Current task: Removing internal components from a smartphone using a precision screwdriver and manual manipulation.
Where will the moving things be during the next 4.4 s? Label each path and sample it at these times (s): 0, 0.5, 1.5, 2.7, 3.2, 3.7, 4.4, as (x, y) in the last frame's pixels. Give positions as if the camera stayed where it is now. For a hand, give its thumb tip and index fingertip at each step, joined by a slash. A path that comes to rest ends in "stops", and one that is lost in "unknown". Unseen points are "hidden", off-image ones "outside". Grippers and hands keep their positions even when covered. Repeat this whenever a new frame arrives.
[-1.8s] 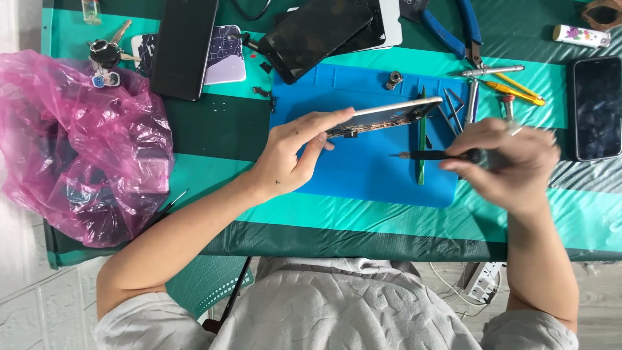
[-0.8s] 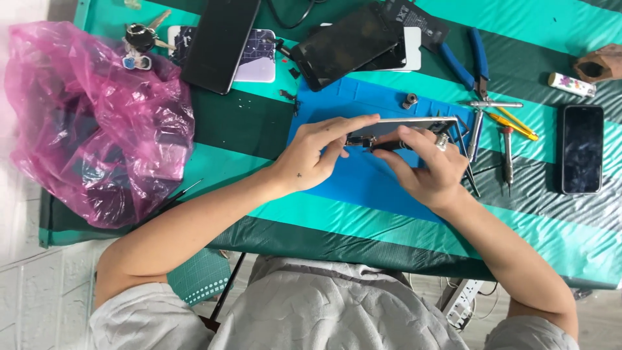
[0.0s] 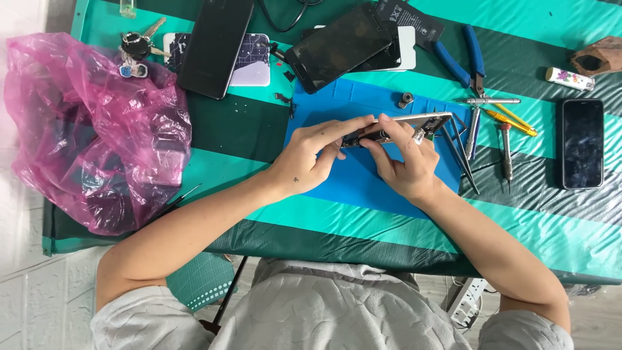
right hand: (364, 136)/(381, 110) (366, 138)/(382, 112) (359, 139)/(350, 120) (369, 129)/(362, 112) (369, 129)/(362, 112) (359, 131)/(363, 120) (358, 128)/(368, 118)

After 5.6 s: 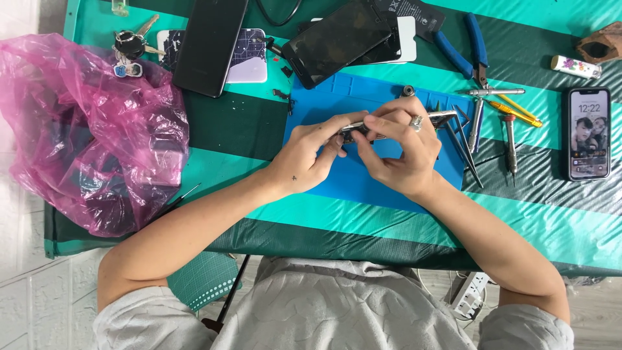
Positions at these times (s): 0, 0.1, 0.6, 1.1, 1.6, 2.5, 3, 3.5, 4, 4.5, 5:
opened silver phone housing: (397, 124) (396, 126) (397, 124) (396, 123) (395, 124) (392, 126) (375, 124) (382, 126) (379, 122) (381, 127) (381, 127)
black precision screwdriver: hidden hidden hidden (365, 132) (361, 131) (401, 122) (440, 129) (425, 131) (409, 139) (395, 139) (393, 137)
smartphone with photo lock screen: (588, 134) (588, 134) (588, 134) (588, 134) (588, 134) (588, 134) (588, 134) (588, 134) (588, 134) (588, 134) outside
left hand: (339, 133)/(367, 114) (340, 133)/(366, 114) (341, 133)/(368, 114) (338, 134)/(362, 116) (339, 135)/(364, 113) (344, 137)/(360, 111) (339, 133)/(346, 115) (362, 147)/(372, 132) (377, 154)/(377, 149) (365, 147)/(360, 146) (364, 146)/(359, 144)
right hand: (355, 130)/(363, 120) (352, 131)/(360, 121) (351, 129)/(357, 120) (347, 132)/(357, 118) (356, 130)/(357, 120) (408, 118)/(433, 97) (458, 113)/(486, 82) (444, 119)/(465, 107) (421, 130)/(443, 119) (535, 113)/outside (587, 127)/outside

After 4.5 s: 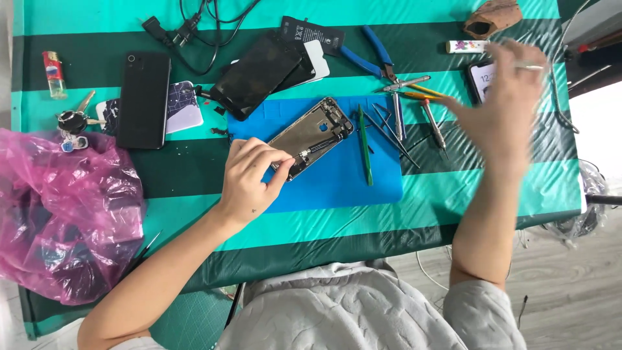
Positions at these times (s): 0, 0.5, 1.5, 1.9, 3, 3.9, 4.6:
smartphone with photo lock screen: (484, 86) (516, 68) (445, 57) (446, 57) (448, 50) (435, 72) (440, 75)
left hand: (294, 160)/(290, 160) (295, 160)/(291, 159) (295, 163)/(291, 162) (295, 163)/(291, 162) (296, 159)/(295, 160) (293, 156)/(293, 156) (278, 146)/(281, 147)
right hand: (436, 95)/(488, 45) (490, 95)/(544, 68) (400, 81)/(488, 56) (400, 80)/(488, 56) (447, 88)/(450, 42) (418, 132)/(438, 71) (422, 132)/(442, 81)

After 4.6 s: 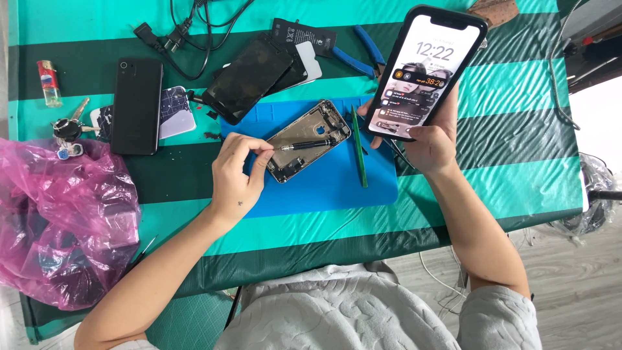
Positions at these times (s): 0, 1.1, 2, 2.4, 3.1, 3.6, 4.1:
black precision screwdriver: (304, 145) (293, 146) (293, 147) (292, 147) (291, 152) (301, 168) (310, 171)
smartphone with photo lock screen: (426, 74) (419, 73) (559, 45) (503, 87) (470, 99) stops
left hand: (268, 149)/(271, 150) (258, 145)/(261, 141) (257, 145)/(259, 141) (256, 143)/(258, 141) (255, 146)/(260, 147) (265, 159)/(270, 158) (273, 162)/(280, 158)
right hand: (411, 133)/(430, 80) (457, 73)/(387, 63) (607, 56)/(551, 13) (510, 71)/(513, 83) (293, 169)/(292, 139) (300, 165)/(292, 160) (310, 167)/(304, 163)

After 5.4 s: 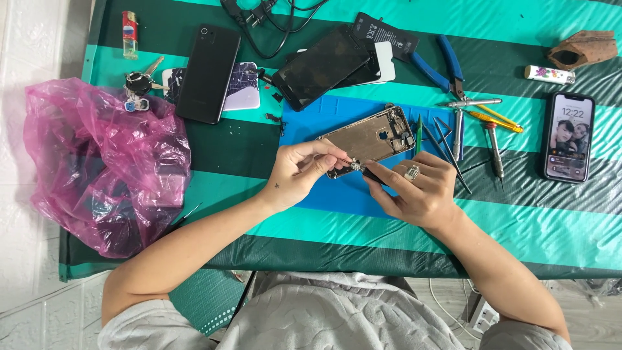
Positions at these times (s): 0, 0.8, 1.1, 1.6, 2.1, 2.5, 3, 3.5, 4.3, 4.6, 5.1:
opened silver phone housing: (365, 140) (365, 140) (365, 140) (365, 140) (365, 140) (364, 142) (354, 163) stops
black precision screwdriver: (370, 173) (370, 173) (370, 173) (373, 170) (406, 160) (411, 151) (386, 165) (379, 167) stops
left hand: (337, 156)/(349, 157) (338, 157)/(349, 156) (338, 156)/(350, 157) (340, 157)/(353, 151) (336, 147)/(345, 127) (351, 171)/(361, 119) (349, 195)/(349, 138) (351, 198)/(344, 143) stops
right hand: (372, 175)/(366, 166) (372, 175)/(367, 168) (372, 174)/(366, 166) (376, 169)/(372, 162) (399, 160)/(398, 150) (401, 149)/(405, 138) (378, 162)/(377, 155) (371, 165)/(372, 155) stops

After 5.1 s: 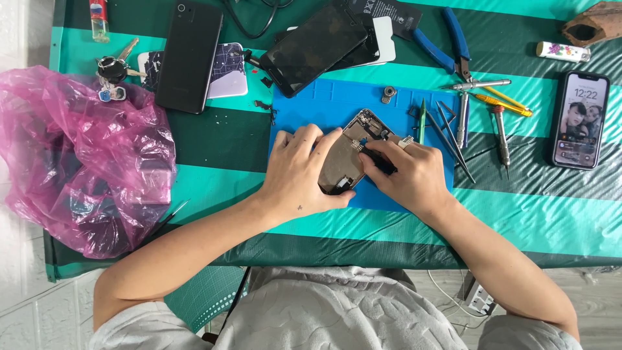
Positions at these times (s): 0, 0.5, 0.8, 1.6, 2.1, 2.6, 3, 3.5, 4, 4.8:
opened silver phone housing: (350, 153) (350, 153) (354, 155) (361, 169) (358, 167) stops
left hand: (348, 193)/(341, 134) (354, 191)/(334, 133) (356, 202)/(336, 150) (349, 181)/(348, 164) stops
right hand: (366, 155)/(370, 146) (363, 153)/(363, 143) (362, 160)/(362, 152) (365, 170)/(366, 160) (363, 167)/(369, 154) (364, 165)/(369, 153) stops

